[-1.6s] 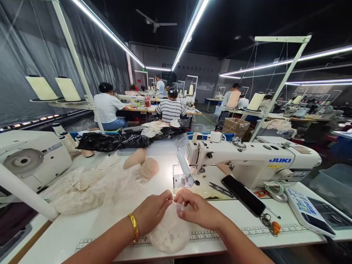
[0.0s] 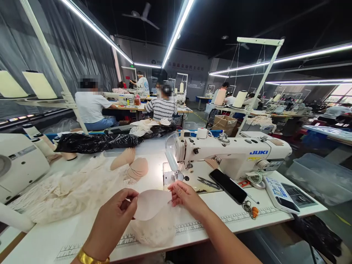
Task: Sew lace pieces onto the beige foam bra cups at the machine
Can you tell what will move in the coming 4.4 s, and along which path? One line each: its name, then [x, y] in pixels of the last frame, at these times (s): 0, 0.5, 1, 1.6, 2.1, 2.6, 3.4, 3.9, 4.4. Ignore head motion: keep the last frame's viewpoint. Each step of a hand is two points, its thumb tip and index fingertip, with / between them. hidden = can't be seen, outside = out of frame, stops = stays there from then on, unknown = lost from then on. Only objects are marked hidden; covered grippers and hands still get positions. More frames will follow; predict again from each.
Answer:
cream lace piece: [155, 230] [161, 237] [158, 191] [173, 186] [175, 185] [175, 186] [176, 179] stops
beige foam bra cup: [151, 204] [152, 223] [156, 185] [172, 181] [174, 178] [175, 179] hidden hidden hidden
left hand: [139, 198]/[137, 199] [146, 212]/[148, 200] [146, 186]/[149, 191] [163, 186]/[165, 192] [171, 185]/[171, 190] [173, 185]/[174, 189] [174, 177]/[175, 180] [174, 178]/[174, 181] [172, 176]/[174, 177]
right hand: [174, 183]/[170, 190] [166, 211]/[163, 197] [174, 193]/[164, 182] [180, 186]/[177, 191] [182, 186]/[178, 188] [183, 186]/[177, 187] [185, 183]/[179, 183] [185, 185]/[181, 188] [186, 185]/[178, 184]

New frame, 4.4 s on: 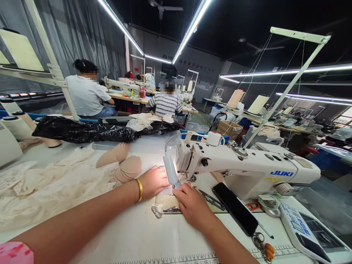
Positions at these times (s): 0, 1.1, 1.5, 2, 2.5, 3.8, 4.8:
cream lace piece: [169, 190] [136, 241] [132, 225] [136, 223] [144, 213] [174, 231] [173, 214]
beige foam bra cup: hidden [162, 257] [159, 238] [162, 234] [164, 233] [173, 203] [172, 195]
left hand: [168, 185]/[170, 186] [154, 257]/[163, 219] [144, 221]/[152, 205] [148, 219]/[155, 213] [161, 222]/[170, 217] [153, 220]/[163, 222] [148, 205]/[156, 207]
right hand: [183, 199]/[174, 197] [181, 231]/[171, 209] [170, 242]/[177, 207] [170, 240]/[180, 206] [168, 255]/[181, 203] [183, 195]/[177, 198] [186, 199]/[182, 205]

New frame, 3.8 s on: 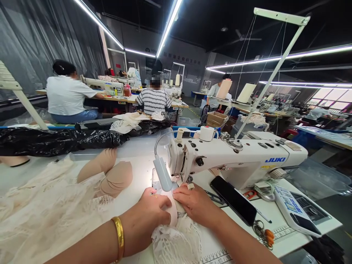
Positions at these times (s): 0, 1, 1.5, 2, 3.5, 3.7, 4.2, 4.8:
cream lace piece: [175, 241] [172, 222] [171, 210] [169, 210] [172, 203] [171, 203] [164, 200] [164, 201]
beige foam bra cup: [171, 208] [169, 201] [168, 195] [167, 196] [169, 198] [169, 198] [164, 197] [164, 198]
left hand: [151, 233]/[162, 233] [142, 217]/[152, 218] [149, 207]/[162, 204] unknown
right hand: [181, 198]/[174, 202] [184, 202]/[181, 209] [186, 190]/[178, 190] [184, 194]/[178, 194] [179, 198]/[173, 192] [180, 197]/[174, 193] [183, 188]/[180, 187] [183, 190]/[178, 188]

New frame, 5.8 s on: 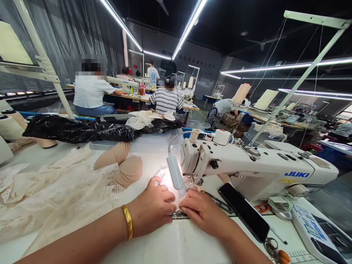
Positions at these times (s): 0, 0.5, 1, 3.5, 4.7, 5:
cream lace piece: [164, 178] [165, 175] [162, 172] [154, 178] stops
beige foam bra cup: [168, 183] [167, 177] [165, 171] stops
cream lace piece: hidden hidden hidden [136, 254] outside outside
beige foam bra cup: hidden hidden hidden [114, 154] [139, 232] [142, 236]
left hand: [170, 216]/[168, 214] [170, 200]/[167, 203] [170, 209]/[169, 203] [110, 159]/[107, 153] [141, 224]/[143, 214] [145, 220]/[154, 207]
right hand: [184, 207]/[181, 212] [185, 197]/[179, 198] [186, 193]/[179, 191] [160, 208]/[163, 219] [174, 203]/[164, 212] [154, 230]/[158, 230]

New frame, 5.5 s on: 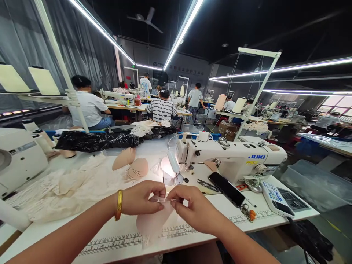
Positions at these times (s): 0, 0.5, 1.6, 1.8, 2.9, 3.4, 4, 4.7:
cream lace piece: [154, 232] [163, 195] [170, 194] [173, 189] [176, 188] [176, 187] [175, 182] [175, 181]
beige foam bra cup: [154, 219] [159, 199] [170, 192] [173, 186] [176, 186] [176, 185] hidden hidden
left hand: [160, 206]/[159, 203] [159, 190]/[155, 194] [163, 196]/[164, 203] [171, 190]/[168, 195] [171, 187]/[173, 193] [174, 188]/[175, 192] [174, 182]/[174, 186] [174, 180]/[176, 184]
right hand: [174, 203]/[167, 206] [177, 187]/[170, 192] [180, 195]/[173, 200] [180, 189]/[176, 195] [186, 193]/[178, 196] [184, 190]/[179, 192] [184, 187]/[177, 186] [184, 185]/[178, 184]

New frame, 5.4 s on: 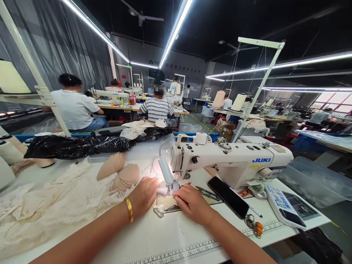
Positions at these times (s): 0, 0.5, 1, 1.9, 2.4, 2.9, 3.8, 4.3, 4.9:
cream lace piece: [163, 188] [150, 218] [143, 230] [146, 225] [150, 220] [170, 246] [174, 226] [175, 227] [175, 214]
beige foam bra cup: [162, 186] [160, 231] [163, 241] [167, 231] [170, 231] [170, 218] [171, 200] [172, 200] [172, 196]
left hand: [154, 190]/[164, 189] [152, 223]/[155, 219] [156, 221]/[157, 211] [158, 215]/[164, 213] [165, 210]/[170, 213] [161, 254]/[160, 235] [159, 214]/[158, 218] [159, 214]/[160, 219] [159, 205]/[161, 208]
right hand: [177, 198]/[172, 197] [164, 245]/[161, 229] [170, 248]/[172, 219] [177, 237]/[179, 210] [176, 239]/[180, 210] [175, 251]/[175, 216] [181, 193]/[173, 197] [182, 193]/[174, 196] [183, 193]/[175, 193]

